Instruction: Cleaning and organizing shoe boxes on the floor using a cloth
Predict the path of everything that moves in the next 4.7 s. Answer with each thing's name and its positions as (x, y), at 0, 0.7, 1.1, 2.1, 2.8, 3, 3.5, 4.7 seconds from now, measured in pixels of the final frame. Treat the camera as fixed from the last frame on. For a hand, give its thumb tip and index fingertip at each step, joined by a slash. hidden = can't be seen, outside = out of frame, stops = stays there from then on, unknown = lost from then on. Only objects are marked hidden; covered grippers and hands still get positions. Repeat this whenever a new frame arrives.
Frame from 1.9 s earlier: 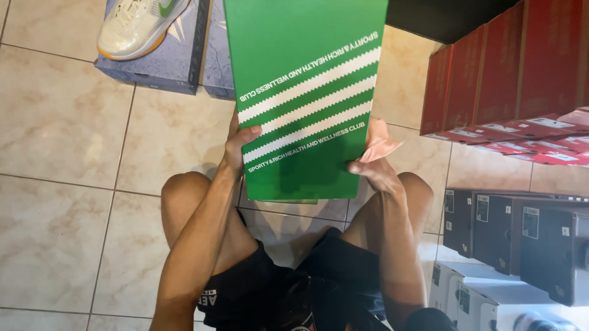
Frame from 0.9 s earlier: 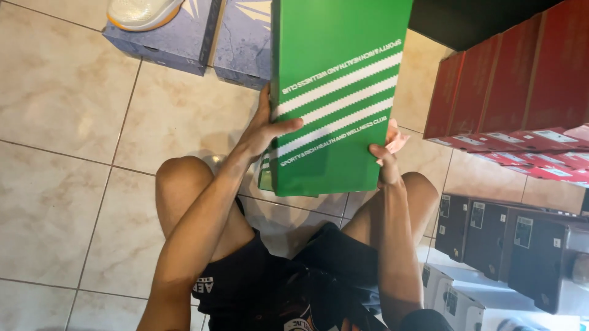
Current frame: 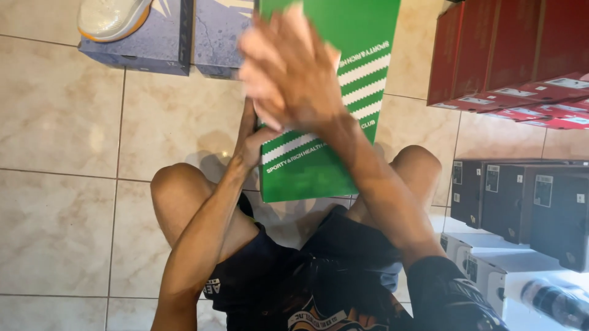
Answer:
green Adidas shoe box: (336, 87) (282, 60) (274, 62) (263, 75) (245, 57) (251, 60) (280, 79) (290, 110)
pink cloth: (271, 64) (305, 149) (363, 114) hidden (328, 133) (337, 129) (394, 105) (416, 84)
left hand: (279, 133)/(258, 74) (262, 108)/(216, 66) (229, 98)/(238, 86) (214, 104)/(234, 86) (218, 103)/(218, 75) (235, 109)/(222, 74) (159, 88)/(187, 69) (273, 149)/(229, 92)
right hand: (257, 82)/(256, 37) (287, 173)/(276, 145) (367, 115)/(355, 107) (342, 124)/(319, 113) (298, 128)/(316, 106) (299, 128)/(316, 111) (383, 106)/(364, 92) (397, 89)/(395, 82)

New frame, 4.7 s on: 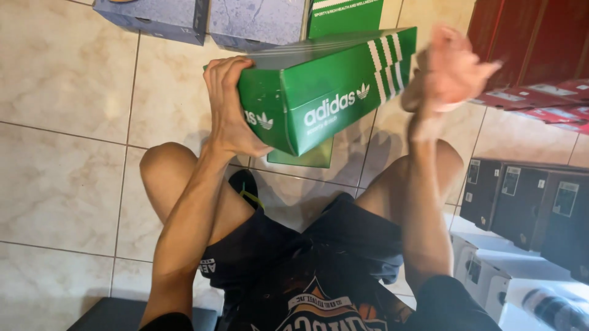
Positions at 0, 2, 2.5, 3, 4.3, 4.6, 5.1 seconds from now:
green Adidas shoe box: (313, 87) (302, 72) (316, 75) (313, 73) (313, 79) (311, 79) (295, 91)
pink cloth: (453, 72) (418, 65) (386, 80) (350, 105) (378, 152) (368, 150) (319, 38)
left hand: (290, 129)/(251, 61) (248, 91)/(237, 57) (246, 90)/(246, 57) (237, 88)/(245, 65) (284, 104)/(252, 55) (270, 91)/(229, 45) (289, 112)/(223, 55)
right hand: (431, 76)/(430, 68) (394, 64)/(418, 47) (348, 89)/(373, 63) (387, 96)/(369, 104) (358, 147)/(359, 119) (370, 145)/(364, 124) (302, 58)/(321, 3)

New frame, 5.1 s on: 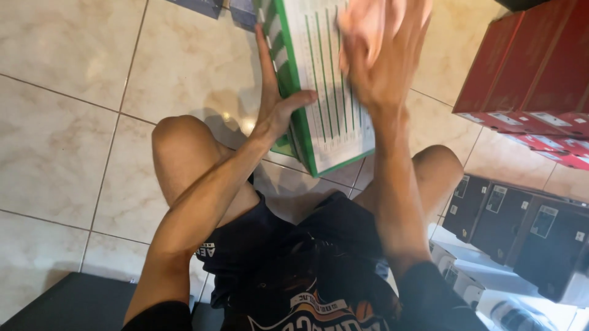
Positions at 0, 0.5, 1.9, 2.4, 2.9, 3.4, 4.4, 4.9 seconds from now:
green Adidas shoe box: (327, 78) (341, 70) (372, 73) (334, 105) (350, 78) (350, 72) (447, 88) (434, 102)
green Adidas shoe box: (283, 147) (283, 147) (283, 147) hidden hidden hidden (296, 112) (278, 115)
pink cloth: (368, 26) (409, 30) (425, 123) (390, 153) (381, 149) (375, 156) (428, 161) (428, 172)
left hand: (318, 98)/(260, 29) (304, 94)/(268, 23) (312, 120)/(309, 68) (289, 132)/(308, 138) (258, 58)/(238, 5) (288, 73)/(283, 42) (324, 158)/(313, 118) (293, 144)/(278, 106)
right hand: (348, 43)/outside (391, 41)/(421, 6) (465, 89)/(423, 85) (390, 131)/(374, 143) (377, 135)/(365, 135) (372, 139)/(362, 112) (449, 130)/(418, 124) (441, 145)/(436, 136)

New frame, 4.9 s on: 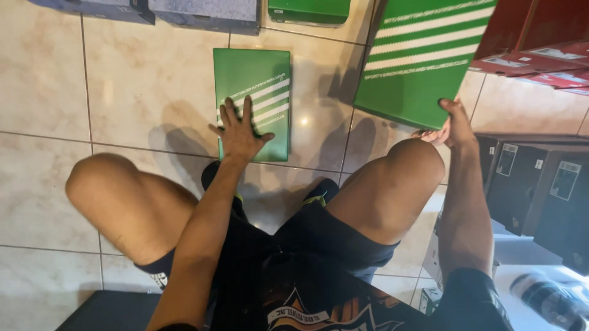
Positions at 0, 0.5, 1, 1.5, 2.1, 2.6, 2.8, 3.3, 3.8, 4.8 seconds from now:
green Adidas shoe box: (423, 55) (401, 46) (400, 37) (414, 13) outside outside outside outside outside outside
green Adidas shoe box: (252, 105) (245, 104) (253, 99) (253, 99) (253, 99) (253, 99) (253, 99) (253, 99) (260, 109) (298, 59)
pink cloth: (433, 135) (405, 129) (406, 117) (388, 100) (415, 56) (445, 38) (446, 35) (426, 33) (312, 139) (401, 84)
left hand: (273, 135)/(247, 97) (264, 136)/(243, 97) (256, 136)/(250, 100) (283, 120)/(287, 75) (272, 110)/(274, 65) (272, 105)/(269, 62) (271, 105)/(268, 63) (254, 100)/(249, 68) (223, 90)/(224, 104) (248, 81)/(232, 53)
right hand: (443, 103)/(438, 92) (413, 93)/(406, 90) (412, 87)/(410, 83) (388, 98)/(386, 67) (412, 61)/(406, 28) (433, 40)/(426, 5) (429, 37)/(427, 1) (402, 45)/(406, 24) (281, 121)/(300, 108) (401, 61)/(401, 36)

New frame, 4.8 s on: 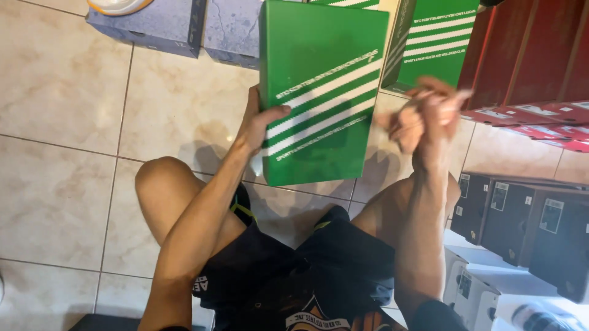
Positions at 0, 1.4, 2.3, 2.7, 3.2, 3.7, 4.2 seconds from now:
green Adidas shoe box: (322, 94) (345, 78) (326, 82) (327, 77) (323, 83) (326, 95) (348, 76)
pink cloth: (419, 115) (379, 57) (355, 82) (325, 95) (333, 23) (362, 34) (442, 25)
left hand: (289, 108)/(273, 86) (317, 110)/(290, 62) (302, 110)/(282, 65) (288, 107)/(277, 55) (304, 125)/(277, 54) (311, 132)/(291, 68) (307, 135)/(279, 60)
right hand: (421, 98)/(418, 80) (358, 67)/(389, 30) (332, 93)/(354, 51) (304, 115)/(314, 72) (342, 27)/outside (358, 46)/(347, 16) (448, 33)/(447, 5)

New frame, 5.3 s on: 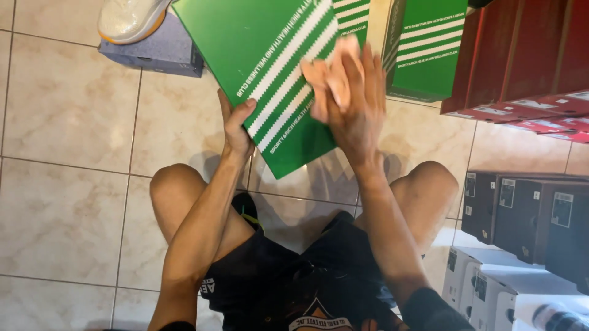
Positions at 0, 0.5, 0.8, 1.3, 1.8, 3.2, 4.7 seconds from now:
green Adidas shoe box: (271, 74) (296, 89) (285, 89) (286, 103) (268, 78) (305, 86) (312, 74)
pink cloth: (333, 81) (350, 86) (365, 62) (376, 25) (369, 138) (396, 126) (330, 105)
left hand: (249, 106)/(244, 84) (261, 118)/(254, 87) (236, 106)/(249, 103) (220, 96)/(237, 87) (212, 95)/(230, 74) (239, 117)/(248, 90) (286, 134)/(229, 66)
right hand: (316, 89)/(339, 57) (338, 101)/(351, 73) (367, 66)/(365, 33) (371, 35)/(369, 8) (372, 125)/(379, 103) (408, 115)/(371, 93) (359, 81)/(358, 76)

